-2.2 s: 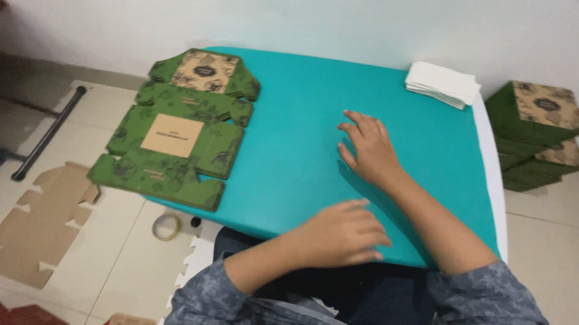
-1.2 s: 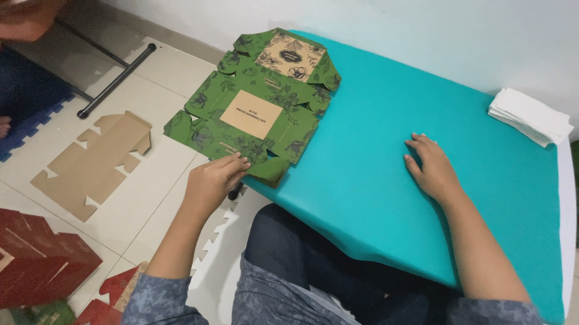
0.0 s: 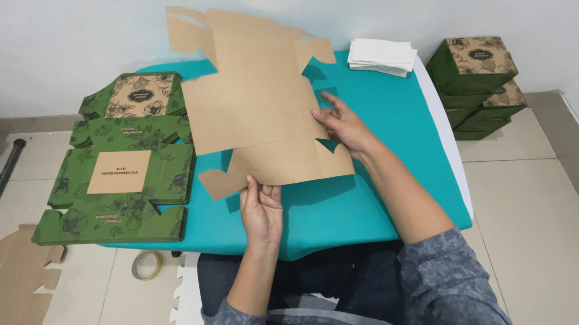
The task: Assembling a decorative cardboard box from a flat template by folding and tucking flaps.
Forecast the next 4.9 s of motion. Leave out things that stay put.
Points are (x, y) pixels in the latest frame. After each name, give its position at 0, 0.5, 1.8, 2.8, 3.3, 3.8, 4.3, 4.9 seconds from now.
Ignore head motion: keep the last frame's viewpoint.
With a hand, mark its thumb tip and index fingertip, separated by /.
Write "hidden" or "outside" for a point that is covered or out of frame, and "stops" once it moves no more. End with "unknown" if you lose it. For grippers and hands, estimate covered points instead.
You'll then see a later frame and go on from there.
green floral cardboard box template: (258, 101) (288, 127) (295, 120) (300, 125) (299, 125) (299, 126) (300, 129) (308, 145)
left hand: (247, 176)/(252, 172) (254, 203)/(212, 175) (273, 153)/(266, 148) (298, 204)/(287, 171) (286, 210)/(276, 180) (278, 205)/(270, 175) (249, 191)/(229, 176) (253, 188)/(228, 145)
right hand: (314, 114)/(324, 96) (350, 137)/(345, 99) (342, 148)/(346, 144) (307, 206)/(307, 175) (307, 201)/(306, 178) (351, 184)/(361, 157) (360, 176)/(361, 175) (390, 135)/(399, 132)

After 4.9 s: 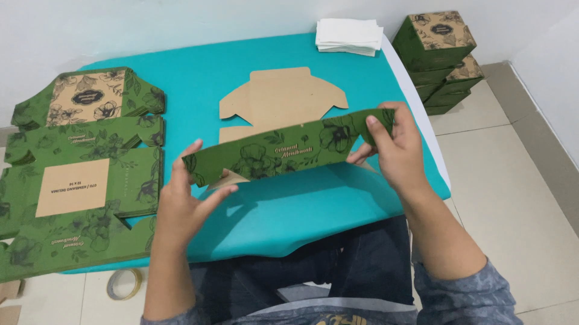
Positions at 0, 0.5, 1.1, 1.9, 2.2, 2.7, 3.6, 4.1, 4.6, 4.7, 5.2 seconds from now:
green floral cardboard box template: (285, 135) (285, 114) (277, 109) (280, 112) (280, 111) (280, 111) (274, 79) (270, 99) (266, 103) (269, 98) (268, 98)
left hand: (233, 189)/(199, 144) (234, 104)/(214, 70) (276, 147)/(262, 116) (268, 157)/(260, 119) (268, 155)/(260, 119) (267, 156)/(259, 119) (215, 134)/(199, 103) (222, 119)/(216, 102) (190, 111)/(176, 96) (180, 105)/(170, 83) (263, 142)/(262, 119)
right hand: (370, 118)/(378, 114) (340, 61)/(349, 57) (281, 139)/(277, 118) (307, 151)/(299, 153) (344, 142)/(334, 144) (345, 145)/(331, 147) (351, 69)/(343, 72) (348, 84)/(361, 95) (328, 81)/(334, 83) (329, 82)/(336, 87) (304, 106)/(296, 86)

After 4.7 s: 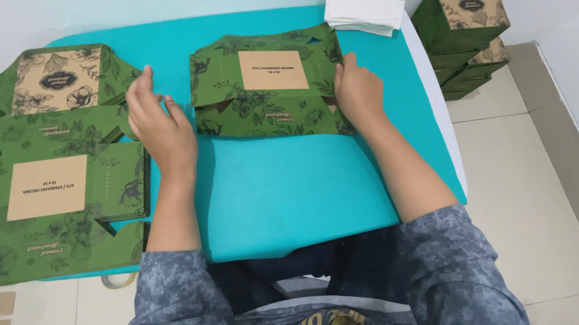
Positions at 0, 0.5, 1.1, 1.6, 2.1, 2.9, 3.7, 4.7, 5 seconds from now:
green floral cardboard box template: (269, 84) (267, 86) (269, 85) (267, 88) (313, 52) (306, 115) (303, 116) stops
left hand: (163, 97)/(149, 70) (261, 137)/(261, 109) (258, 140)/(255, 115) (248, 141)/(247, 126) (154, 88)/(153, 75) (190, 126)/(189, 110) (238, 206)/(215, 158) (207, 157)/(192, 120) (208, 159)/(210, 147)
right hand: (338, 68)/(345, 72) (308, 96)/(300, 72) (331, 143)/(313, 142) (326, 86)/(342, 68) (409, 98)/(395, 68) (304, 179)/(290, 168) (290, 158)/(289, 151) (259, 171)/(258, 154) (241, 198)/(225, 166)

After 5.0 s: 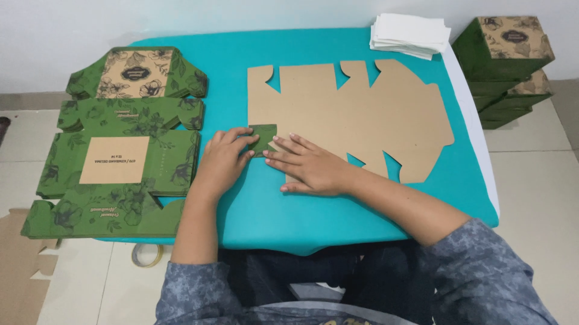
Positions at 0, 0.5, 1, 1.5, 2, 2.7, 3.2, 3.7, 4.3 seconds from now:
green floral cardboard box template: (344, 119) (344, 118) (344, 119) (345, 117) (343, 114) (345, 112) (341, 112) (343, 110) (343, 107)
left hand: (252, 153)/(255, 143) (256, 156)/(255, 142) (257, 159)/(266, 156) (281, 170)/(277, 158) (288, 151)/(273, 153) (285, 155)/(277, 152) (302, 158)/(311, 147) (359, 160)/(336, 142) (355, 148)/(336, 141)
right hand: (279, 191)/(267, 161) (285, 187)/(278, 163) (317, 163)/(314, 161) (354, 166)/(359, 150) (339, 143)/(353, 145) (360, 155)/(351, 155) (390, 136)/(384, 135) (390, 134)/(385, 127) (363, 149)/(384, 124)

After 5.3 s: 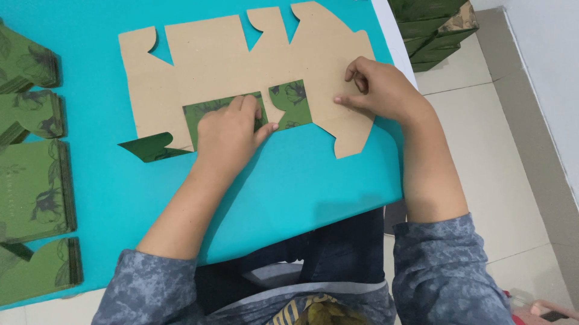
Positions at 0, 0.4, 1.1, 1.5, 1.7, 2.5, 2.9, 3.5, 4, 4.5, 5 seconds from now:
green floral cardboard box template: (253, 77) (252, 76) (253, 75) (250, 75) (251, 75) (255, 71) (225, 91) (218, 120) stops
left hand: (275, 126)/(254, 120) (323, 135)/(298, 113) (320, 113)/(297, 119) (322, 115)/(295, 115) (322, 113)/(295, 114) (312, 121)/(291, 112) (239, 158)/(232, 150) (209, 231)/(210, 206) (194, 222)/(190, 184) (194, 223)/(202, 210) (215, 225)/(222, 222)
right hand: (337, 100)/(350, 83) (363, 89)/(354, 85) (341, 106)/(357, 84) (332, 115)/(362, 80) (354, 111)/(384, 78) (376, 87)/(370, 55) (314, 169)/(308, 167) (222, 226)/(226, 222) (209, 230)/(220, 213) (266, 212)/(275, 184) (274, 210)/(272, 183)

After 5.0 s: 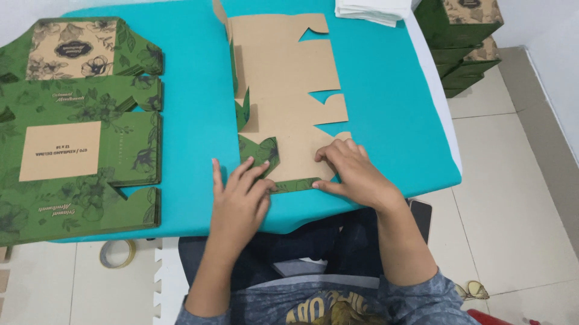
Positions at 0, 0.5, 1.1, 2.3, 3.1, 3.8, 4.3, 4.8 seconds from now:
green floral cardboard box template: (286, 104) (292, 119) (312, 109) (307, 94) (310, 96) (309, 95) (308, 94) (311, 90)
left hand: (270, 191)/(276, 189) (304, 232)/(299, 205) (261, 210)/(235, 159) (232, 151)/(223, 109) (221, 122)/(220, 111) (220, 125)/(221, 103) (218, 124)/(214, 101) (224, 126)/(228, 117)
right hand: (318, 187)/(318, 163) (323, 149)/(311, 137) (288, 157)/(295, 127) (268, 139)/(267, 131) (266, 118)/(261, 108) (277, 125)/(272, 125) (290, 125)/(279, 124) (319, 121)/(316, 116)

